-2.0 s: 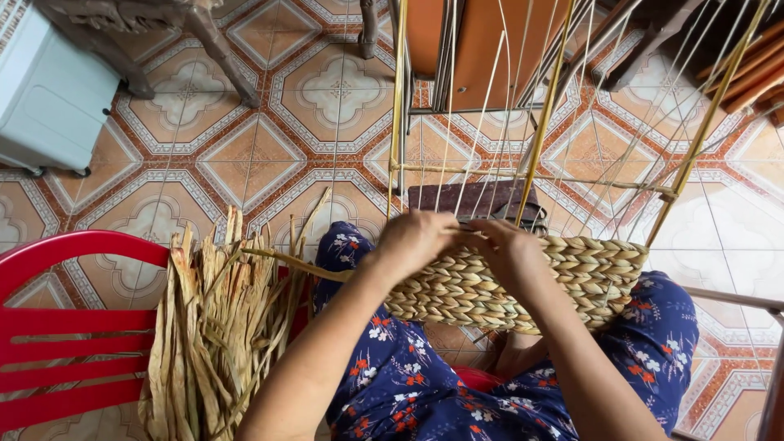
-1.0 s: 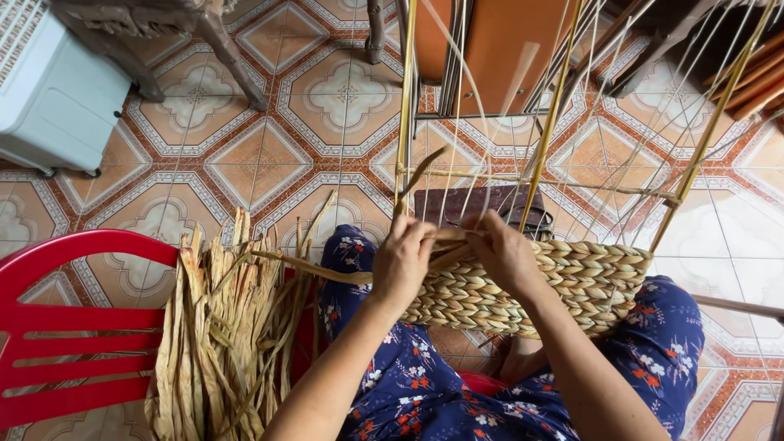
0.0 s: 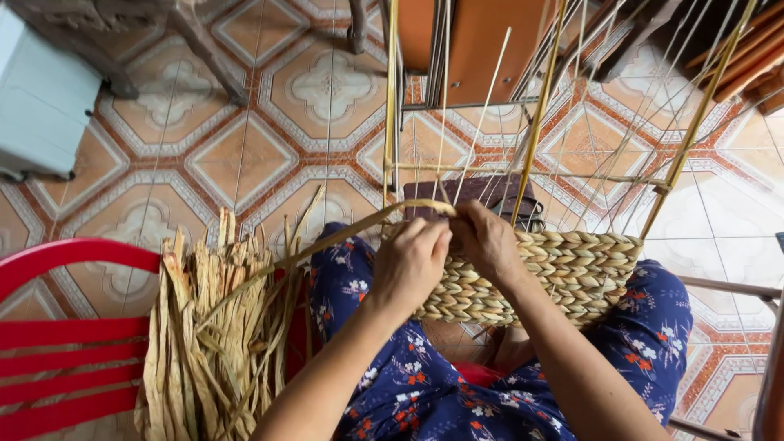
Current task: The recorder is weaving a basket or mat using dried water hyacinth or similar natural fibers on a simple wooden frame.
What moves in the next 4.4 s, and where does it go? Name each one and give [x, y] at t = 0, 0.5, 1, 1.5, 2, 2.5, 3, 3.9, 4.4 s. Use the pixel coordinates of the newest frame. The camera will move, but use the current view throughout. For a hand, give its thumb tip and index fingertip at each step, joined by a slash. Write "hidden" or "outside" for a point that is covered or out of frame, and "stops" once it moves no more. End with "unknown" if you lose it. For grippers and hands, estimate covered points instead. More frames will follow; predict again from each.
long dried fiber strand: [328, 239] [383, 202] [318, 280] [323, 292] [320, 263] [318, 269] [317, 275] [311, 281] [304, 284]
short dried fiber strand: [402, 236] [422, 254] [437, 252] [437, 251] [437, 249] [396, 228] [401, 187] [403, 195] [390, 188]
left hand: [447, 233]/[442, 227] [408, 193]/[438, 213] [430, 243]/[432, 219] [440, 239]/[439, 231] [429, 251]/[408, 224] [401, 236]/[388, 230] [426, 192]/[432, 196] [414, 243]/[413, 228] [400, 229]/[398, 222]
right hand: [454, 223]/[459, 218] [463, 221]/[458, 218] [451, 236]/[444, 226] [453, 230]/[447, 221] [452, 220]/[452, 219] [432, 235]/[428, 225] [448, 215]/[447, 217] [434, 218]/[440, 218] [416, 239]/[416, 211]

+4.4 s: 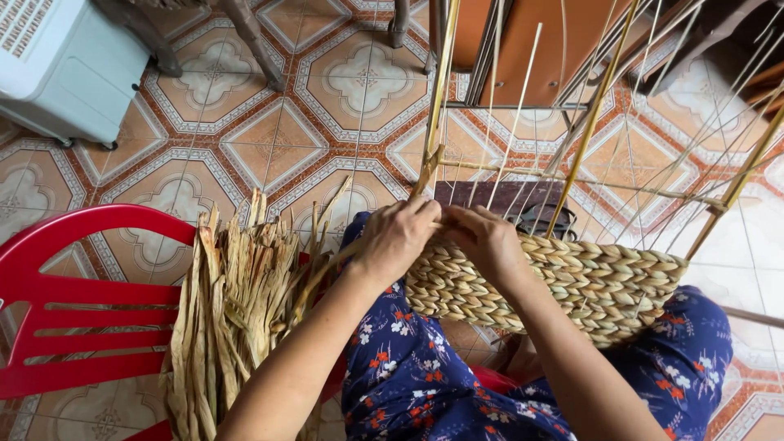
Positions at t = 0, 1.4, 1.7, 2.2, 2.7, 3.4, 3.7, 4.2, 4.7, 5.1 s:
long dried fiber strand: [331, 266] [324, 258] [317, 231] [356, 224] [319, 260] [322, 258] [325, 256] [323, 259] [313, 259] [308, 247]
short dried fiber strand: [425, 178] hidden hidden [369, 240] [434, 186] [432, 189] [424, 188] [383, 178] [400, 244] [396, 250]
left hand: [431, 220]/[429, 212] [413, 228]/[403, 233] [430, 240]/[418, 216] [380, 229]/[381, 223] [419, 196]/[419, 188] [437, 197]/[435, 198] [426, 200]/[426, 202] [418, 238]/[426, 195] [407, 220]/[398, 214] [401, 233]/[405, 217]
right hand: [448, 231]/[450, 203] [454, 208]/[452, 207] [452, 205]/[455, 207] [427, 227]/[425, 215] [446, 209]/[449, 203] [450, 201]/[451, 201] [445, 196]/[446, 196] [442, 213]/[440, 199] [438, 202]/[442, 199] [433, 212]/[422, 199]

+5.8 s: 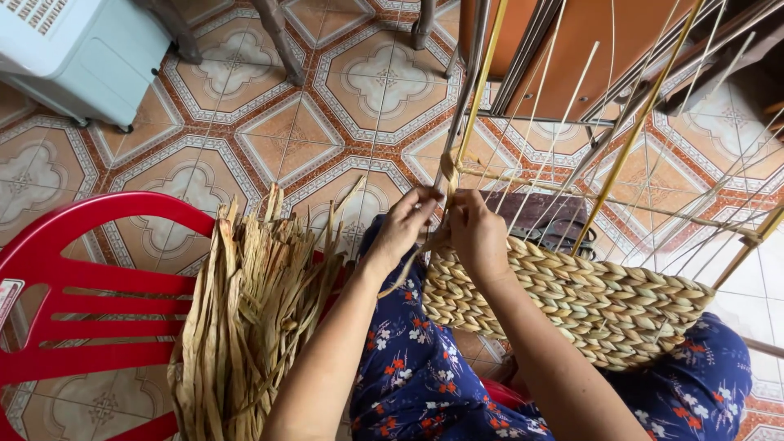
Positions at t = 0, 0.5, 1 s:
woven basket on stick frame: [561, 303] [556, 298] [545, 289]
long dried fiber strand: [448, 172] [365, 202] [406, 182]
left hand: [437, 207]/[442, 208] [433, 196]/[448, 194] [374, 184]/[386, 183]
right hand: [455, 203]/[454, 201] [448, 212]/[452, 222] [514, 246]/[502, 239]

